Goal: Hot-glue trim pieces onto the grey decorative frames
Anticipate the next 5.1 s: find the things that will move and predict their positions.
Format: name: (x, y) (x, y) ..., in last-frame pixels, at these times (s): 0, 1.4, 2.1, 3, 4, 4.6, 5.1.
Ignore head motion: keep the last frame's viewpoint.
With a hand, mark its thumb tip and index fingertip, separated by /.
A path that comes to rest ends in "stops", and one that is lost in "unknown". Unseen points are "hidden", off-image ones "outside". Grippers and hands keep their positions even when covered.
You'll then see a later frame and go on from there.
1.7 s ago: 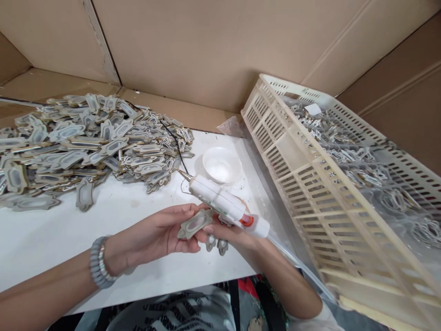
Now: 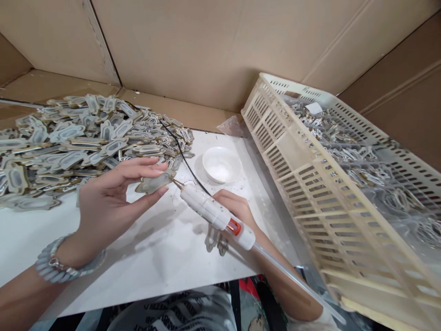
white hot glue gun: (214, 212) (228, 197) (238, 187) (215, 210) (213, 210) (216, 208) (237, 197)
grey decorative frame: (154, 182) (145, 163) hidden hidden hidden hidden hidden
grey decorative frame: (212, 237) (212, 237) (211, 241) (163, 178) (162, 177) (163, 176) (192, 206)
left hand: (164, 188)/(161, 175) (154, 161)/(147, 143) (201, 235)/(222, 225) (165, 179)/(165, 168) (163, 182)/(163, 170) (162, 181)/(161, 169) (183, 215)/(174, 195)
right hand: (211, 216)/(210, 220) (215, 202)/(226, 211) (219, 192)/(227, 200) (212, 209)/(211, 212) (211, 209)/(211, 213) (217, 209)/(214, 212) (207, 212)/(217, 209)

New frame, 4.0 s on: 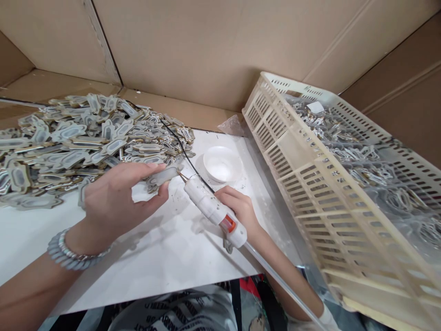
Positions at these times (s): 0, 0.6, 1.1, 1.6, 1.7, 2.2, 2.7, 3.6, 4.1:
white hot glue gun: (214, 210) (216, 207) (237, 196) (237, 200) (239, 198) (239, 202) (238, 206) (224, 215) (224, 215)
grey decorative frame: (163, 176) (163, 174) (193, 205) (198, 213) (199, 214) (200, 227) (157, 174) (156, 181) (157, 180)
left hand: (164, 181)/(164, 169) (163, 180)/(161, 168) (184, 214)/(174, 194) (189, 224)/(180, 204) (193, 226)/(179, 201) (199, 214)/(212, 217) (170, 180)/(161, 165) (168, 187)/(160, 174) (167, 186)/(159, 172)
right hand: (212, 209)/(211, 213) (217, 208)/(214, 211) (208, 211)/(218, 209) (205, 214)/(205, 210) (206, 218)/(204, 207) (205, 229)/(210, 222) (211, 217)/(220, 217) (208, 220)/(212, 222) (208, 219)/(216, 223)

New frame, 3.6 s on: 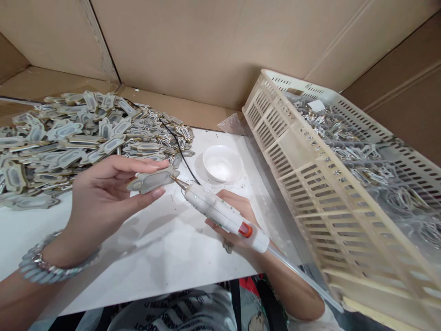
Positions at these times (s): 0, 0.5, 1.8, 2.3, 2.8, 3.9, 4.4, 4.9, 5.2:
white hot glue gun: (223, 215) (223, 215) (229, 201) (262, 208) (250, 225) (229, 227) (227, 226) (224, 225) (223, 220)
grey decorative frame: (153, 181) (153, 181) (192, 207) (171, 206) (161, 188) (163, 193) (162, 194) (166, 192) (167, 188)
left hand: (165, 187)/(157, 173) (165, 186)/(156, 171) (199, 217)/(187, 203) (164, 208)/(179, 191) (158, 184)/(175, 163) (161, 187)/(174, 167) (162, 188)/(173, 168) (167, 193)/(173, 168) (172, 193)/(175, 170)
right hand: (207, 220)/(211, 222) (207, 219)/(216, 223) (195, 219)/(211, 212) (223, 211)/(228, 218) (220, 218)/(218, 221) (214, 214)/(213, 225) (213, 215)/(212, 224) (215, 215)/(213, 224) (214, 216)/(218, 226)

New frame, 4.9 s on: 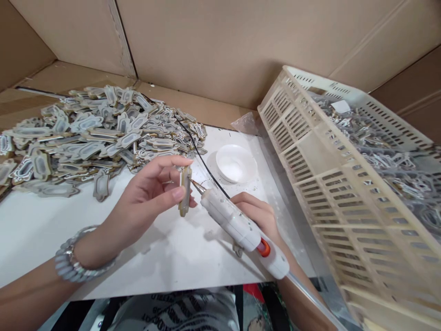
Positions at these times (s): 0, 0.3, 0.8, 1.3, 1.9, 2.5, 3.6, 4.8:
white hot glue gun: (238, 227) (237, 222) (273, 197) (291, 177) (281, 173) (283, 175) (257, 201) (228, 214)
grey decorative frame: (185, 190) (185, 186) (168, 177) (159, 167) (130, 120) hidden hidden hidden
grey decorative frame: (238, 247) (238, 247) (238, 247) (238, 247) (238, 247) (238, 247) (179, 172) (178, 176)
left hand: (186, 192)/(193, 166) (189, 191)/(193, 167) (163, 176)/(181, 146) (153, 167)/(167, 140) (153, 123)/(135, 109) (198, 186)/(205, 181) (179, 182)/(186, 182) (176, 185)/(176, 187)
right hand: (229, 216)/(227, 225) (228, 217)/(231, 228) (244, 208)/(243, 214) (267, 177)/(260, 188) (261, 175)/(251, 186) (262, 177)/(255, 185) (231, 209)/(248, 214) (228, 215)/(232, 222)

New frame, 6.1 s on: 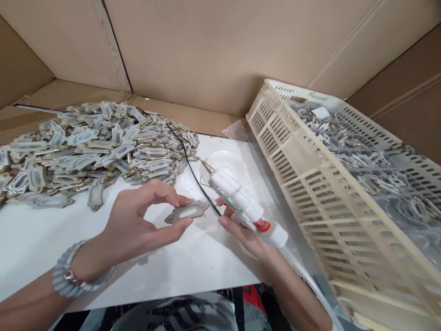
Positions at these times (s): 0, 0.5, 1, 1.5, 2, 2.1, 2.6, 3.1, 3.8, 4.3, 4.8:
white hot glue gun: (243, 204) (237, 209) (244, 207) (253, 209) (231, 228) (231, 227) (227, 230) (225, 226) (224, 226) (226, 224) (226, 223)
grey decorative frame: (187, 212) (199, 222) (203, 229) (157, 178) (156, 187) (157, 189) (158, 192) (165, 196) (165, 191) stops
left hand: (188, 219)/(178, 208) (203, 229)/(182, 213) (202, 217)/(214, 221) (169, 185)/(164, 174) (174, 190)/(166, 180) (175, 192)/(167, 181) (177, 194)/(167, 184) (169, 195)/(171, 191) (173, 193)/(174, 183) stops
right hand: (214, 213)/(224, 214) (203, 226)/(206, 217) (208, 232)/(207, 217) (215, 224)/(218, 215) (209, 230)/(215, 229) (209, 230)/(214, 229) (210, 228)/(215, 233) (210, 226)/(213, 230) (209, 227)/(216, 231) (211, 225)/(221, 231) (211, 224)/(222, 231)

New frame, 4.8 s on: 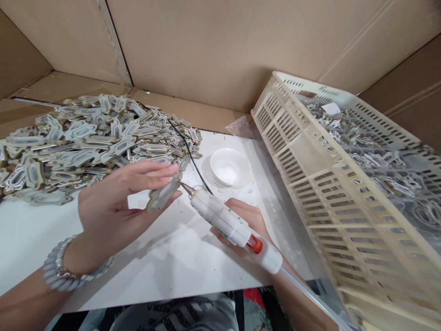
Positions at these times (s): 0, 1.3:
white hot glue gun: (229, 225) (276, 199)
grey decorative frame: (164, 192) (177, 189)
left hand: (174, 194)/(172, 182) (191, 194)/(178, 185)
right hand: (214, 225)/(225, 234) (243, 202)/(242, 203)

